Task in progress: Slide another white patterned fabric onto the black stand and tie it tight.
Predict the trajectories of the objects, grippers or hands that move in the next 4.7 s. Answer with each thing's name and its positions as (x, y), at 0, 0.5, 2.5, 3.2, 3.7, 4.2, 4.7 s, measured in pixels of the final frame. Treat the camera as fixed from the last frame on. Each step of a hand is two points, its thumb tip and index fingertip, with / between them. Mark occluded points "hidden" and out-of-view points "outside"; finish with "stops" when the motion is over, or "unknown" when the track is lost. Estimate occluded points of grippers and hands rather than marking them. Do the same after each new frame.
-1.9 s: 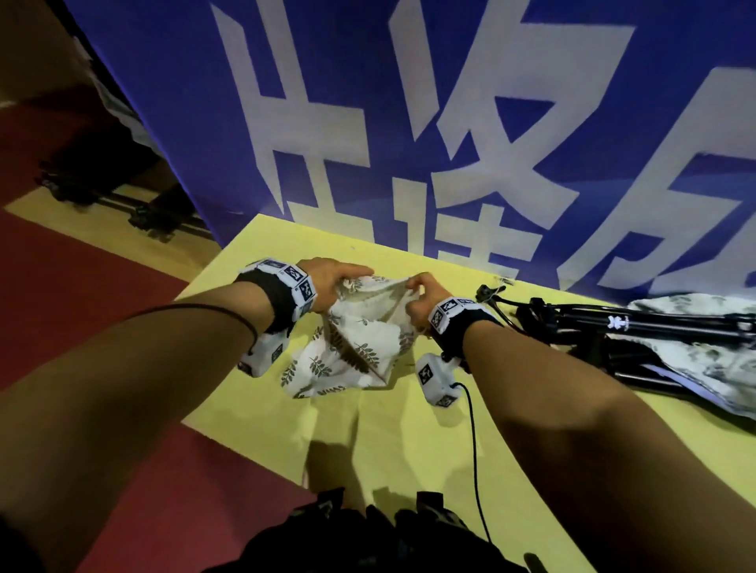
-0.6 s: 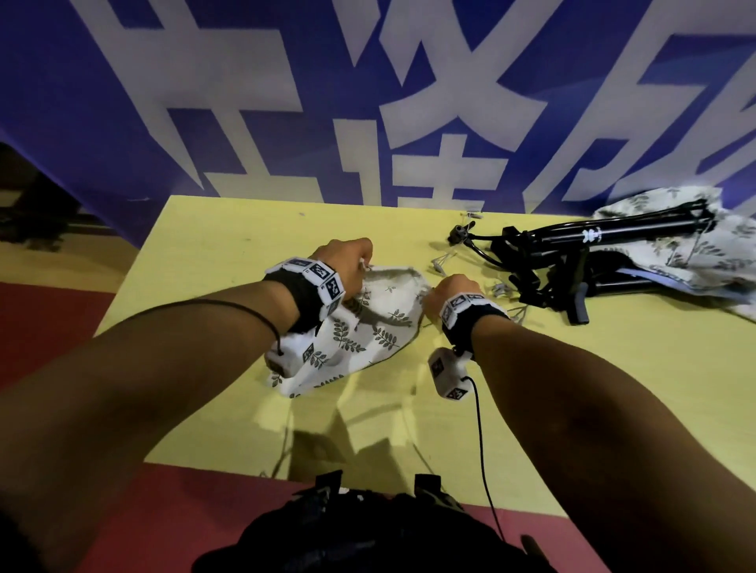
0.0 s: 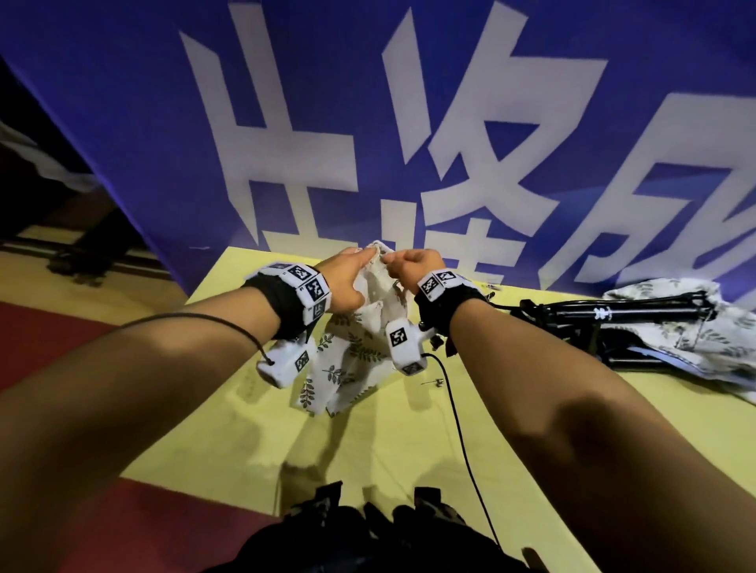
white leaf-patterned fabric bag: (352, 340) (344, 289) (492, 347) (481, 324) (429, 295) (376, 333) (360, 359)
black stand with T-handle and hose: (614, 312) (614, 312) (596, 317) (590, 280) (513, 217) (433, 163) (422, 149)
left hand: (357, 296)/(372, 245) (323, 243)/(333, 194) (535, 299)/(532, 291) (507, 257)/(514, 248) (406, 238)/(410, 213) (351, 273)/(374, 271) (337, 325)/(344, 294)
right hand: (384, 259)/(383, 265) (361, 295)/(352, 298) (601, 307)/(598, 304) (601, 291)/(580, 275) (516, 236)/(510, 214) (415, 166)/(429, 148) (414, 122)/(432, 115)

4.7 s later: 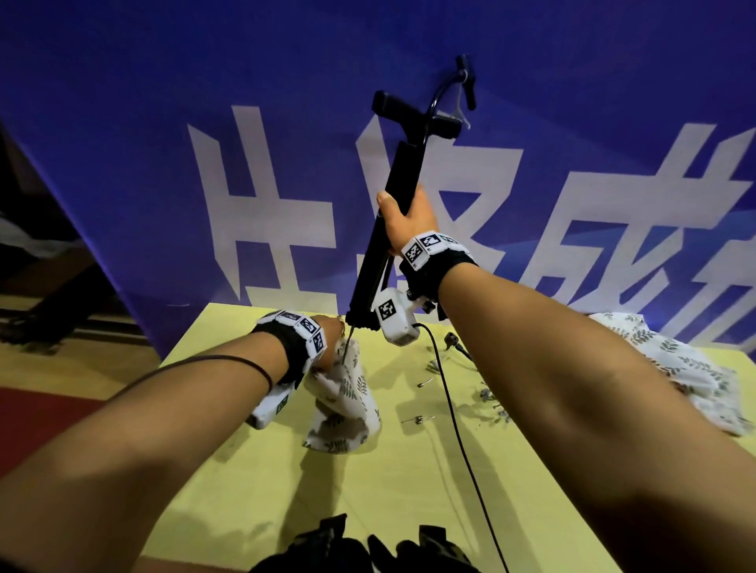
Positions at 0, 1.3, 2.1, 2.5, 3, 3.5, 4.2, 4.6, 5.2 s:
white leaf-patterned fabric bag: (343, 402) (363, 353) (360, 360) (354, 355) (357, 345) (354, 343) (369, 323) (357, 333) (356, 332)
black stand with T-handle and hose: (391, 213) (376, 225) (366, 233) (330, 239) (327, 230) (308, 229) (310, 257) (309, 253) (327, 257)
left hand: (320, 369)/(325, 341) (347, 263)/(367, 226) (364, 277)/(357, 264) (347, 270)/(337, 265) (344, 261)/(341, 258) (327, 258)/(323, 255) (337, 269)/(323, 269) (329, 268)/(314, 265) (328, 276)/(314, 274)
right hand: (384, 193)/(397, 187) (363, 217)/(376, 216) (351, 227)/(367, 220) (364, 298)/(353, 298) (356, 313)/(351, 296) (397, 310)/(387, 304) (390, 261)/(367, 249) (388, 293)/(373, 291) (392, 269)/(390, 275)

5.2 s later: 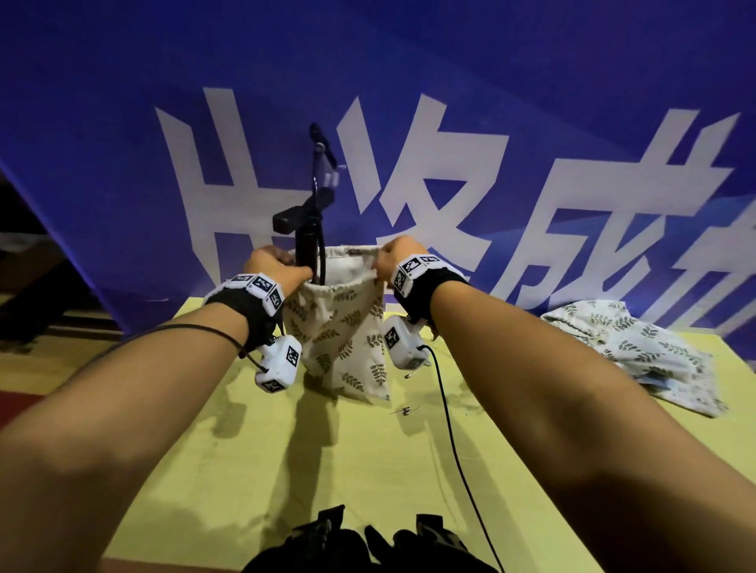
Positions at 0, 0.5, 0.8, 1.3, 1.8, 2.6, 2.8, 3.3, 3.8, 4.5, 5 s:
white leaf-patterned fabric bag: (340, 325) (318, 355) (319, 336) (316, 335) (344, 341) (341, 344) (343, 344) (351, 340) (358, 319) (353, 325) (358, 341)
black stand with T-handle and hose: (308, 248) (339, 236) (349, 231) (339, 260) (326, 271) (327, 270) (328, 272) (337, 277) (340, 267) (341, 265) (348, 267)
left hand: (310, 268)/(295, 266) (299, 279)/(301, 284) (287, 268)/(294, 274) (298, 260)/(297, 272) (300, 286)/(313, 286) (301, 209)/(312, 200) (334, 232)/(349, 233) (345, 234)/(354, 244) (354, 257)/(350, 253) (359, 257)/(354, 252) (347, 208)/(351, 215)
right hand: (376, 260)/(375, 267) (345, 233)/(340, 214) (348, 225)/(361, 205) (346, 243)/(334, 240) (321, 281)/(312, 268) (323, 285)/(313, 273) (322, 290)/(317, 278) (353, 280)/(334, 265) (390, 242)/(386, 218) (378, 181)/(380, 151) (343, 221)/(351, 206)

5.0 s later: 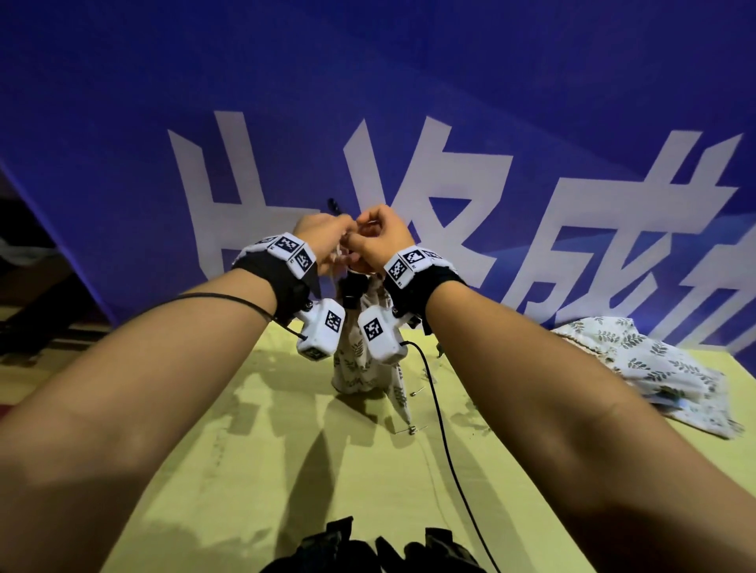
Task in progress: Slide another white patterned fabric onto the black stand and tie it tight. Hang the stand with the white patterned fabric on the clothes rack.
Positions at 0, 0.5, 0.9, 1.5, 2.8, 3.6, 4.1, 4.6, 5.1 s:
white leaf-patterned fabric bag: (364, 360) (367, 353) (360, 359) (307, 379) hidden outside outside outside outside
black stand with T-handle and hose: (354, 286) (342, 285) (353, 265) (350, 249) outside outside outside outside outside
left hand: (354, 227)/(357, 234) (337, 231)/(347, 225) (341, 210)/(354, 196) (335, 179)/(353, 172) outside outside outside outside outside
right hand: (349, 240)/(358, 226) (345, 278)/(346, 287) (338, 279)/(355, 287) (338, 220)/(354, 204) outside outside outside outside outside

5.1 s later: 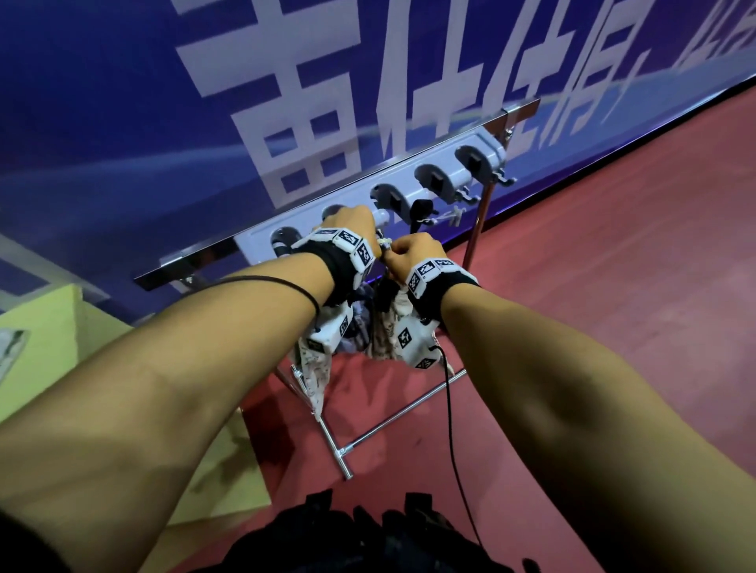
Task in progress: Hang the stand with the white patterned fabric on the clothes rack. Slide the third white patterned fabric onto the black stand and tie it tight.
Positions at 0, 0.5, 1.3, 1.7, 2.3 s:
white leaf-patterned fabric bag: (392, 328) (376, 362) outside hidden hidden
black stand with T-handle and hose: (384, 293) (387, 309) hidden hidden hidden
left hand: (381, 245)/(378, 238) (373, 250)/(353, 262) outside outside outside
right hand: (381, 252)/(388, 268) (406, 242)/(405, 239) outside outside outside

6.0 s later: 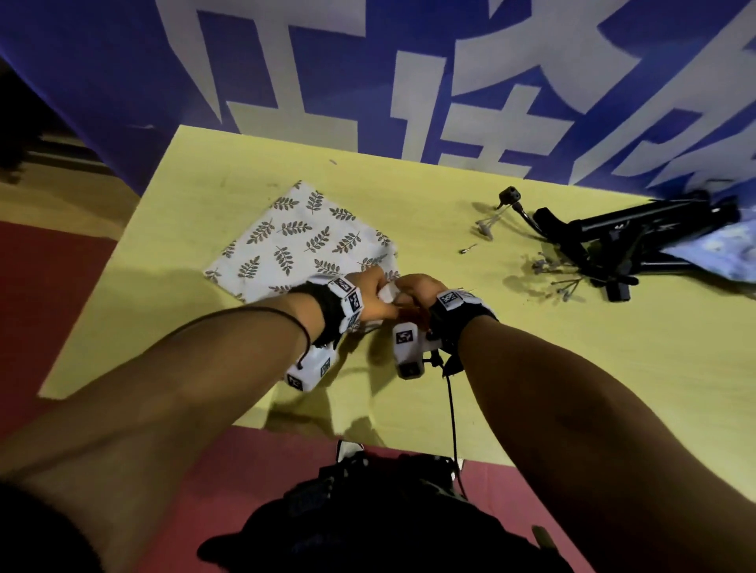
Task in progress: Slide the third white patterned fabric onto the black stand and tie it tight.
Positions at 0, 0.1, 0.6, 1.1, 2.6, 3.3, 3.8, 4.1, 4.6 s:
white leaf-patterned fabric bag: (301, 246) (302, 246) (312, 249) (352, 258) (356, 252) (358, 253) (357, 256) (349, 270) (320, 239)
small metal needle: (462, 291) (462, 291) (462, 291) (462, 291) (462, 291) (462, 265) hidden hidden hidden
left hand: (402, 312)/(386, 292) (399, 307)/(388, 286) (381, 275)/(370, 288) (370, 219)/(357, 235) (400, 285)/(409, 270) (423, 281)/(409, 286) (402, 257)/(413, 232) (362, 226)/(386, 195) (300, 172)/(337, 152)
right hand: (399, 282)/(400, 286) (402, 287)/(393, 281) (383, 290)/(396, 287) (391, 233)/(397, 225) (462, 296)/(464, 282) (465, 277)/(471, 289) (413, 275)/(409, 278) (374, 238)/(371, 231) (377, 197)/(368, 176)

